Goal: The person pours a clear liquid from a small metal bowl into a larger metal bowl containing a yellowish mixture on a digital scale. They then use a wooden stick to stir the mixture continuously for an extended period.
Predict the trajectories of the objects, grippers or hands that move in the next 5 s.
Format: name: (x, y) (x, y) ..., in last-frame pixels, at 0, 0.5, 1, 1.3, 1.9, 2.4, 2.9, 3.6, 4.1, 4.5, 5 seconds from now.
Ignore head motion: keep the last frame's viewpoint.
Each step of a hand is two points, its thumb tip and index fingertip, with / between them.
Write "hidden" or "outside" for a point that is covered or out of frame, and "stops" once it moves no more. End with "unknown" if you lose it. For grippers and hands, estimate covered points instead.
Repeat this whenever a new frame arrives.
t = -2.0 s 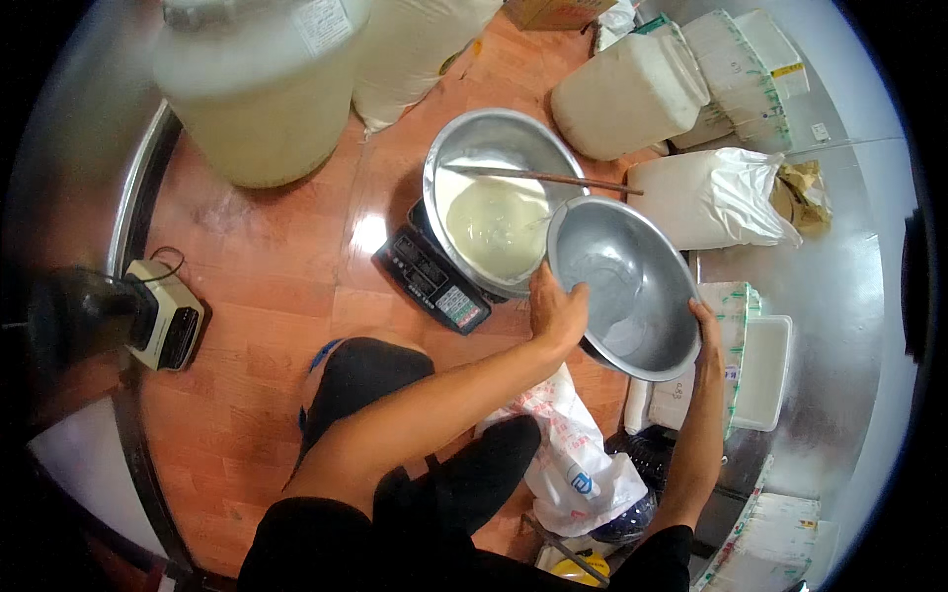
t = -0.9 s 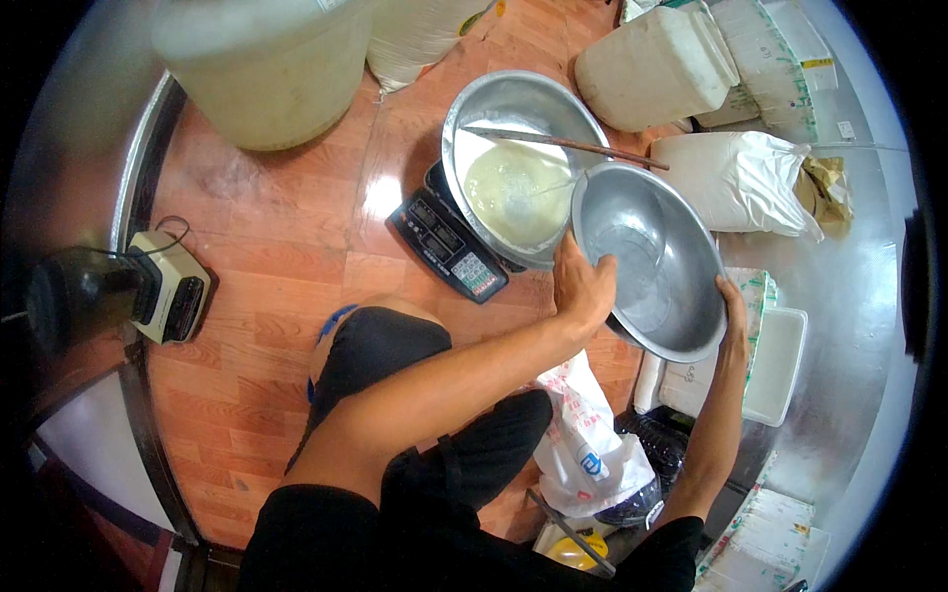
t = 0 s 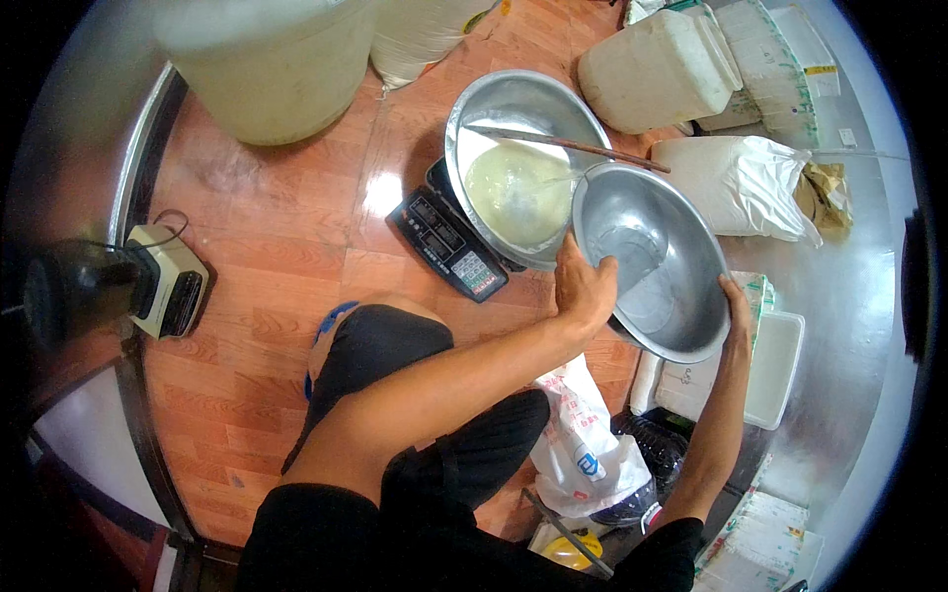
right hand: (724, 277)/(718, 274) (724, 273)/(715, 268) (726, 274)/(722, 271) (726, 275)/(726, 270) (726, 271)/(723, 266) (728, 272)/(728, 268) (729, 272)/(730, 269) (731, 271)/(724, 265) (733, 269)/(727, 263) stops

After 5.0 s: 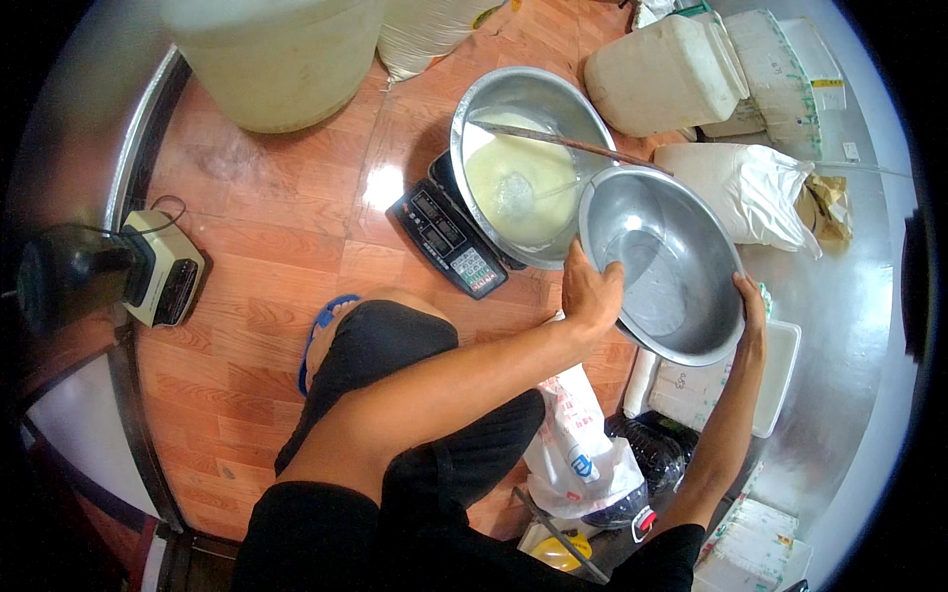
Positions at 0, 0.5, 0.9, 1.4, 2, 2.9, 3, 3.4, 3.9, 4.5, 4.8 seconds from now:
small metal bowl: (661, 266) (666, 261) (664, 265) (661, 266) (661, 265) (667, 265) (667, 266) (666, 275) (646, 318) (620, 319) (610, 307)
left hand: (615, 265)/(586, 238) (620, 264)/(594, 225) (618, 266)/(591, 229) (614, 267)/(586, 236) (613, 268)/(583, 239) (622, 270)/(595, 225) (623, 273)/(595, 227) (623, 273)/(600, 226) (626, 311)/(619, 270) (593, 347)/(603, 308) (579, 356)/(593, 319)
right hand: (737, 274)/(730, 265) (736, 280)/(730, 270) (735, 280)/(735, 276) (736, 277)/(729, 270) (737, 274)/(730, 266) (734, 287)/(733, 281) (735, 289)/(734, 285) (728, 305)/(721, 298) (683, 368)/(685, 355) (630, 376)/(638, 372) (608, 352)/(615, 352)

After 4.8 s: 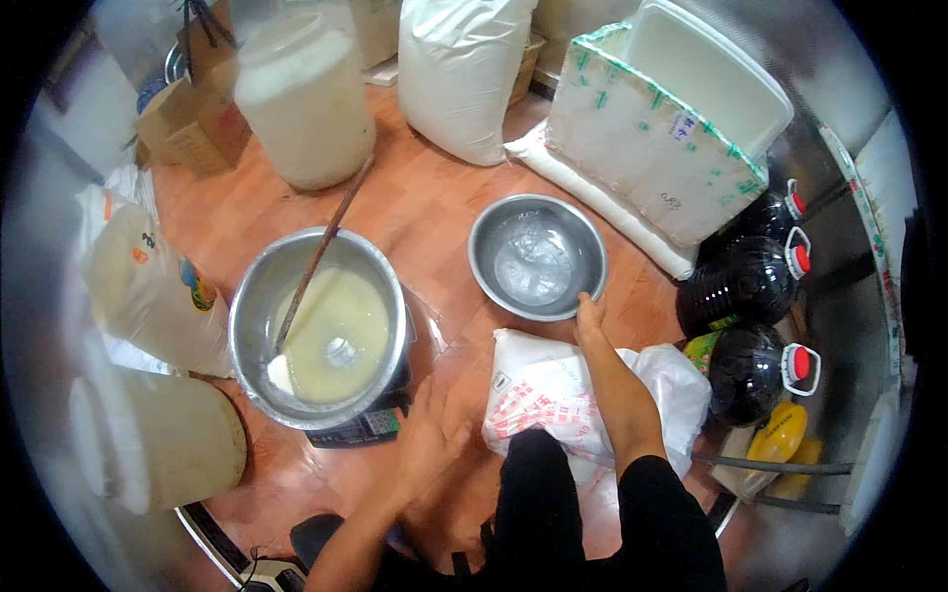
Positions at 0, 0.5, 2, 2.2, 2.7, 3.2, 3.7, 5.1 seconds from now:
long wooden stirring stick: (324, 246) (324, 246) (346, 267) (351, 300) (373, 364) (370, 370) (374, 387) (403, 373)
left hand: (462, 424)/(438, 382) (433, 464)/(407, 426) (391, 476)/(370, 449) (380, 462)/(358, 443) (401, 470)/(386, 450) (433, 494)/(417, 473) stops
right hand: (580, 292)/(590, 278) (561, 290)/(567, 290) (368, 184)/(365, 191) (377, 265)/(375, 266) (382, 386)/(376, 378) (377, 397)/(373, 385) (375, 419)/(370, 409) (399, 410)/(397, 396)

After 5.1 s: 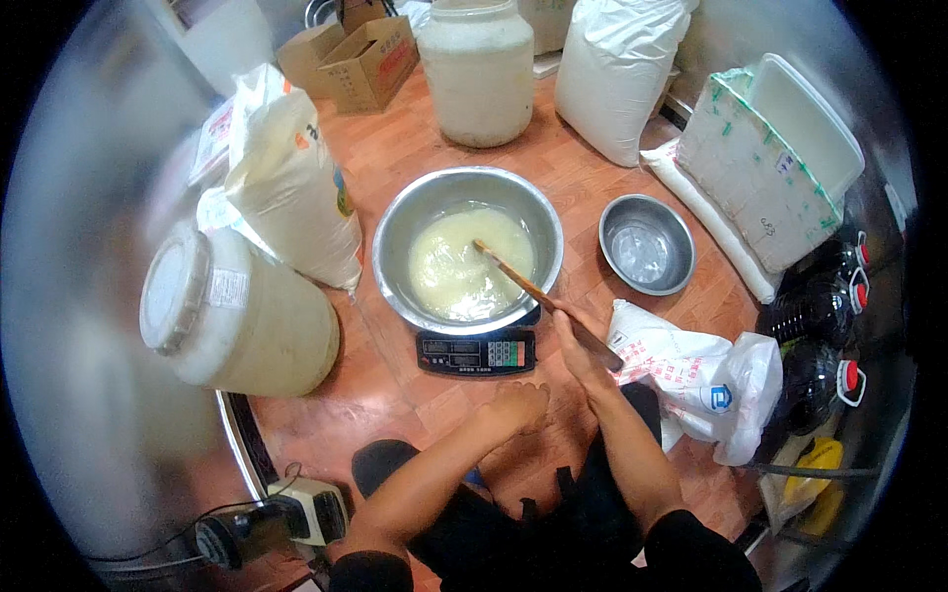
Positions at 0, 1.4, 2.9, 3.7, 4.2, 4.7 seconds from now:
long wooden stirring stick: (547, 303) (536, 323) (513, 301) (544, 288) (537, 291) (533, 303)
right hand: (559, 317)/(556, 308) (548, 333)/(543, 321) (533, 312)/(530, 301) (550, 307)/(549, 296) (547, 312)/(546, 299) (551, 316)/(548, 305)

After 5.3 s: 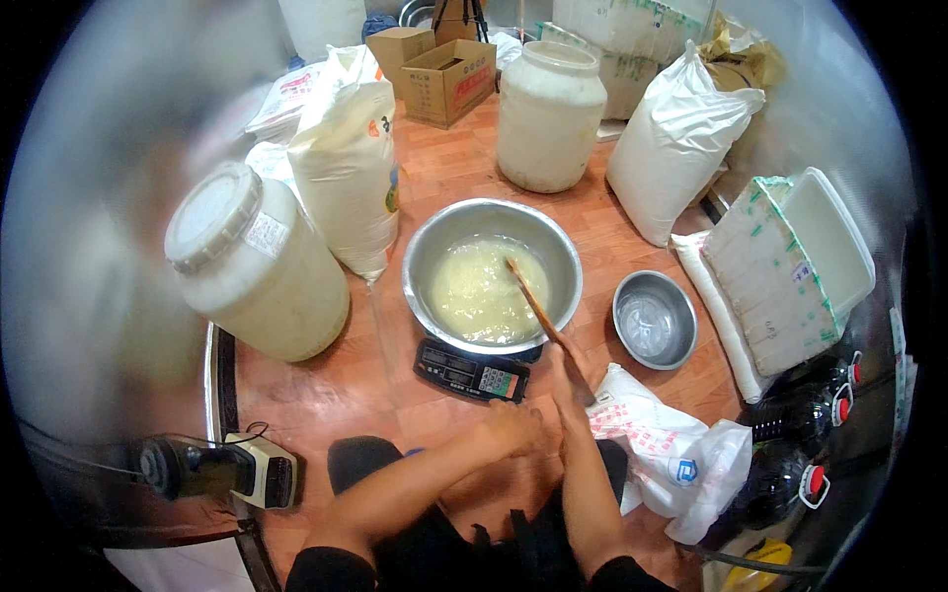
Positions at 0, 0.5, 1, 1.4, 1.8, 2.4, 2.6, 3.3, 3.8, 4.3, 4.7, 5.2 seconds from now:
long wooden stirring stick: (550, 330) (546, 356) (551, 362) (525, 361) (544, 334) (523, 326) (522, 350) (545, 366) (514, 322) (549, 336) (535, 363) (525, 320)
right hand: (548, 350)/(548, 339) (568, 368)/(563, 362) (578, 369)/(571, 362) (559, 370)/(552, 364) (558, 352)/(555, 343) (535, 351)/(534, 338) (545, 370)/(542, 359) (562, 381)/(560, 373) (526, 344)/(528, 331) (553, 352)/(556, 341) (559, 380)/(556, 371) (532, 341)/(535, 327)

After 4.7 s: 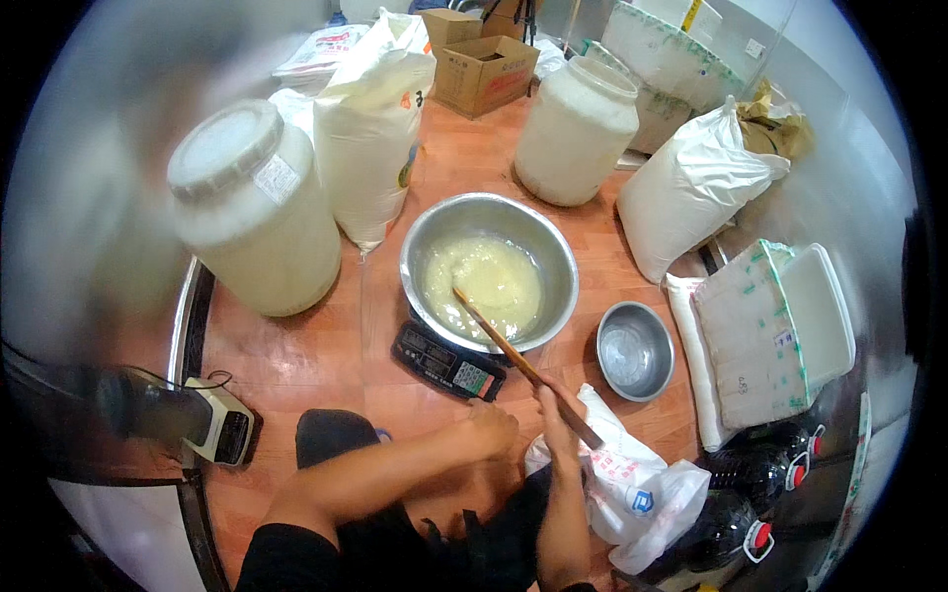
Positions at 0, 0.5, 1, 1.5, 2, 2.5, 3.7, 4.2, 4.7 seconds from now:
long wooden stirring stick: (526, 367) (525, 323) (555, 354) (557, 355) (554, 344) (551, 337) (532, 330) (567, 382) (552, 379)
right hand: (546, 389)/(544, 379) (527, 345)/(532, 332) (566, 368)/(566, 359) (566, 374)/(565, 366) (562, 368)/(561, 359) (559, 358)/(558, 349) (542, 346)/(539, 339) (570, 389)/(570, 381) (558, 394)/(558, 384)

